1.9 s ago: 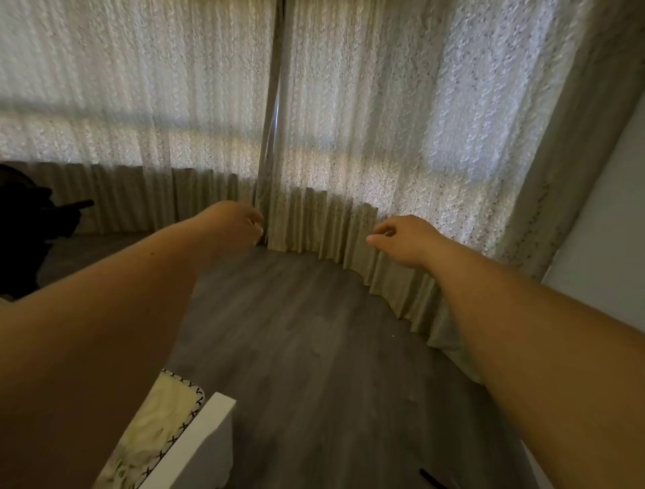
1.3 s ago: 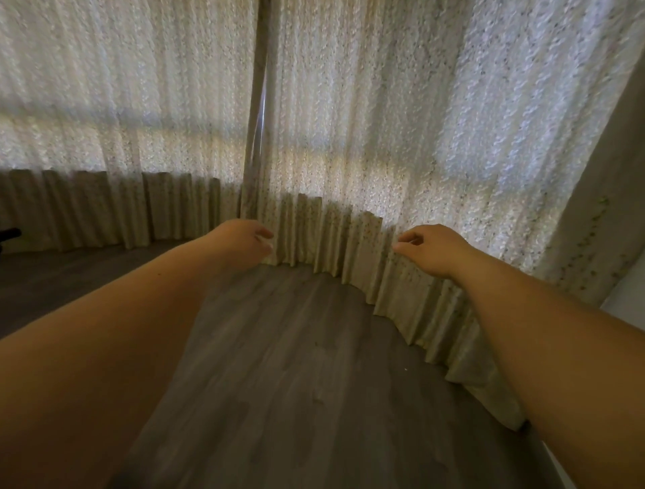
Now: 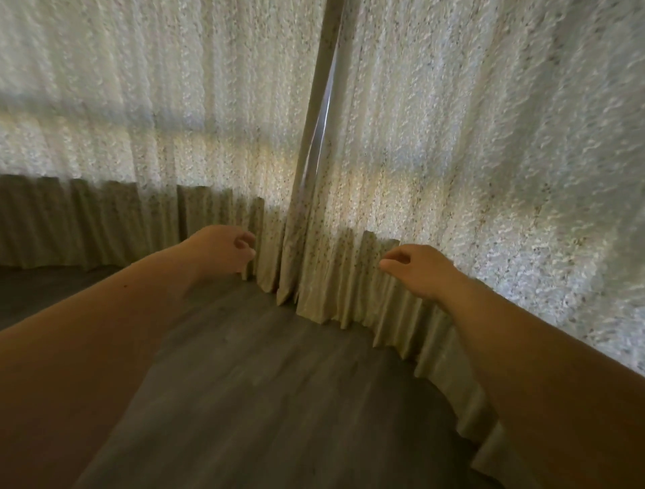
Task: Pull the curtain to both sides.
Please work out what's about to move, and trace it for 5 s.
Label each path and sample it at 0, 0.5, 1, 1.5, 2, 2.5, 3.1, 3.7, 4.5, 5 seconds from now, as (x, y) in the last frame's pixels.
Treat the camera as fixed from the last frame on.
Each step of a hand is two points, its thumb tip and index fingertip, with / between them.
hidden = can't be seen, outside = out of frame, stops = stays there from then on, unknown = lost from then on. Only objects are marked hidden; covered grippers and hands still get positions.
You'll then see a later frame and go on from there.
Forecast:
cream floral curtain: (161, 136) (161, 136) (161, 136) (161, 136) (161, 136) (280, 125) (267, 128) (237, 117) (201, 108) (166, 108)
left hand: (254, 249)/(258, 237) (311, 187)/(312, 182) (277, 166)/(276, 159) (271, 151)/(267, 142) (296, 148)/(285, 134) (293, 143)/(291, 137) (286, 142)/(272, 130) (257, 129)/(242, 116) (219, 123)/(204, 111) (182, 118)/(163, 109)
right hand: (377, 260)/(379, 258) (365, 186)/(366, 185) (319, 162)/(325, 154) (300, 148)/(312, 143) (308, 133)/(316, 137) (309, 133)/(323, 128) (296, 131)/(308, 127) (269, 120)/(274, 120) (229, 111)/(230, 111) (193, 107)/(190, 107)

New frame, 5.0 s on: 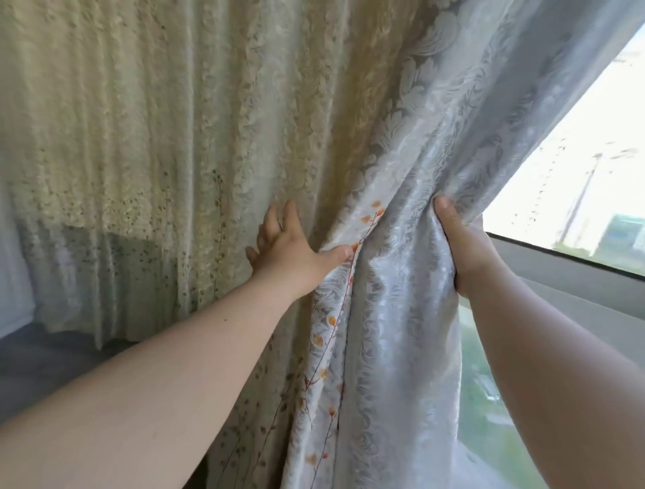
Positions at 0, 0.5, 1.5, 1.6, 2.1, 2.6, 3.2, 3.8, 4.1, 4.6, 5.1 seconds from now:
cream floral curtain: (292, 192) (242, 168) (172, 151) (162, 147) (145, 141) (134, 139) (101, 127) (50, 116) (2, 111) outside (3, 133)
left hand: (352, 246)/(290, 194) (252, 191)/(211, 164) (166, 165)/(130, 150) (160, 165)/(125, 148) (139, 155)/(117, 144) (126, 145)/(103, 135) (91, 135)/(70, 120) (25, 123)/(30, 106) outside outside (5, 139)/outside
right hand: (434, 196)/(447, 193) (291, 164)/(311, 176) (192, 142)/(210, 147) (184, 141)/(203, 146) (165, 135)/(196, 140) (146, 127)/(172, 129) (117, 120)/(135, 126) (71, 113)/(86, 116) (28, 107)/(34, 112) (7, 115)/(16, 121) (23, 138)/(39, 137)

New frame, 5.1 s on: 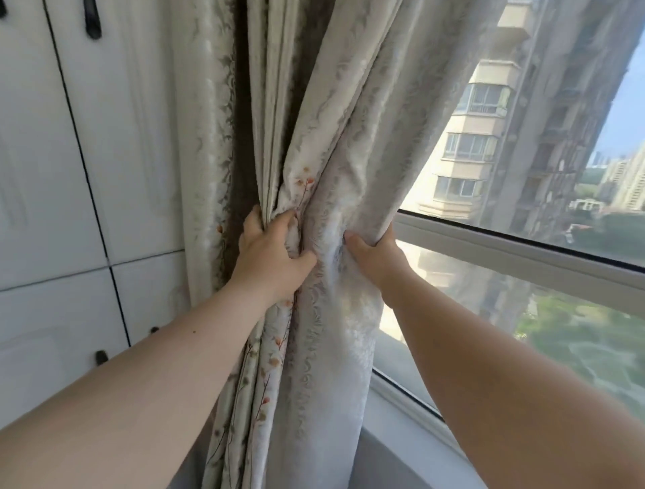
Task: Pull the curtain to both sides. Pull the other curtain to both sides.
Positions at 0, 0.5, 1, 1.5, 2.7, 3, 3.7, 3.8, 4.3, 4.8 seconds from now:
cream floral curtain: (307, 222) (309, 291) (471, 462) hidden hidden hidden hidden hidden hidden hidden
left hand: (312, 248)/(291, 207) (352, 361)/(342, 290) outside unknown
right hand: (348, 229)/(377, 215) (410, 355)/(459, 324) unknown

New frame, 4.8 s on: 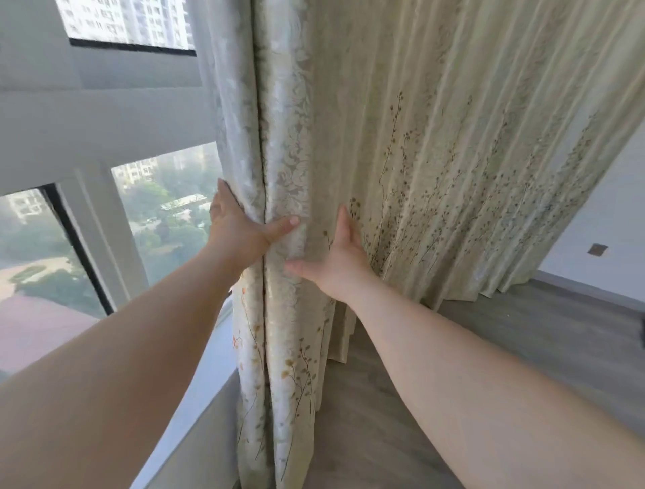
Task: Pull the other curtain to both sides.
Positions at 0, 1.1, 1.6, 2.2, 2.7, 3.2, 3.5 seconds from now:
cream floral curtain: (393, 181) (407, 162) (429, 171) (473, 168) (521, 175) (571, 176) (581, 175)
left hand: (300, 215)/(235, 179) (379, 96)/(359, 89) (420, 111)/(409, 101) (478, 114)/(471, 110) (536, 115)/(529, 113) (586, 124)/(581, 121) (608, 127)/(602, 124)
right hand: (281, 260)/(345, 202) (392, 137)/(419, 119) (424, 134)/(451, 118) (484, 131)/(508, 117) (542, 133)/(569, 122) (591, 141)/(594, 142) (614, 144)/(618, 144)

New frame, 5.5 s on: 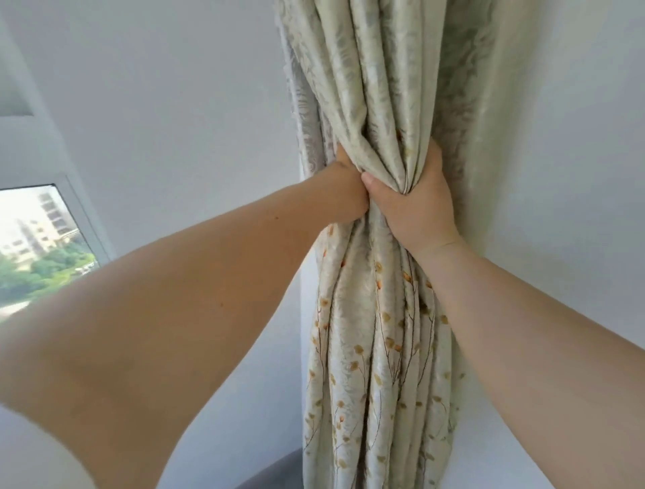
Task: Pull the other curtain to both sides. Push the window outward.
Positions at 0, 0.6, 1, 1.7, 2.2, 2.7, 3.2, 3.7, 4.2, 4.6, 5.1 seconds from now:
cream floral curtain: (383, 222) (314, 261) (295, 270) hidden hidden hidden hidden hidden hidden hidden hidden
left hand: (354, 195)/(351, 198) (279, 246)/(277, 213) (198, 274)/(196, 226) unknown
right hand: (364, 169)/(402, 127) (283, 216)/(333, 161) (261, 234)/(316, 162) unknown

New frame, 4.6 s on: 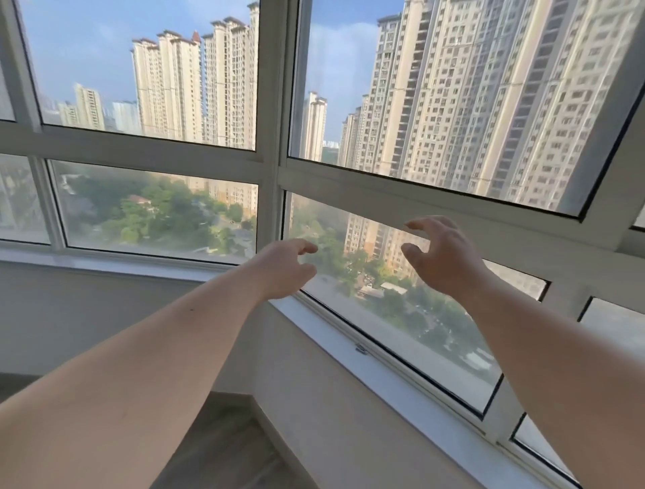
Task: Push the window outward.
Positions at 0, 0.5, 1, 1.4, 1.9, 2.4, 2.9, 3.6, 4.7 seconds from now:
white-framed sliding window pane: (453, 96) (453, 96) (453, 96) (395, 113) (417, 118) (480, 118) (545, 121) outside outside
left hand: (313, 262)/(318, 242) (320, 203)/(319, 189) (337, 144)/(328, 129) (362, 156)/(345, 141) (382, 157)/(360, 144) (439, 172)/(437, 158) (449, 192)/(449, 163) (508, 184)/(490, 169) (605, 205)/(574, 190)
right hand: (405, 242)/(407, 223) (374, 164)/(378, 142) (375, 161)/(386, 131) (379, 162)/(388, 136) (400, 169)/(411, 142) (447, 173)/(458, 149) (471, 170)/(485, 146) (554, 184)/(581, 146) outside

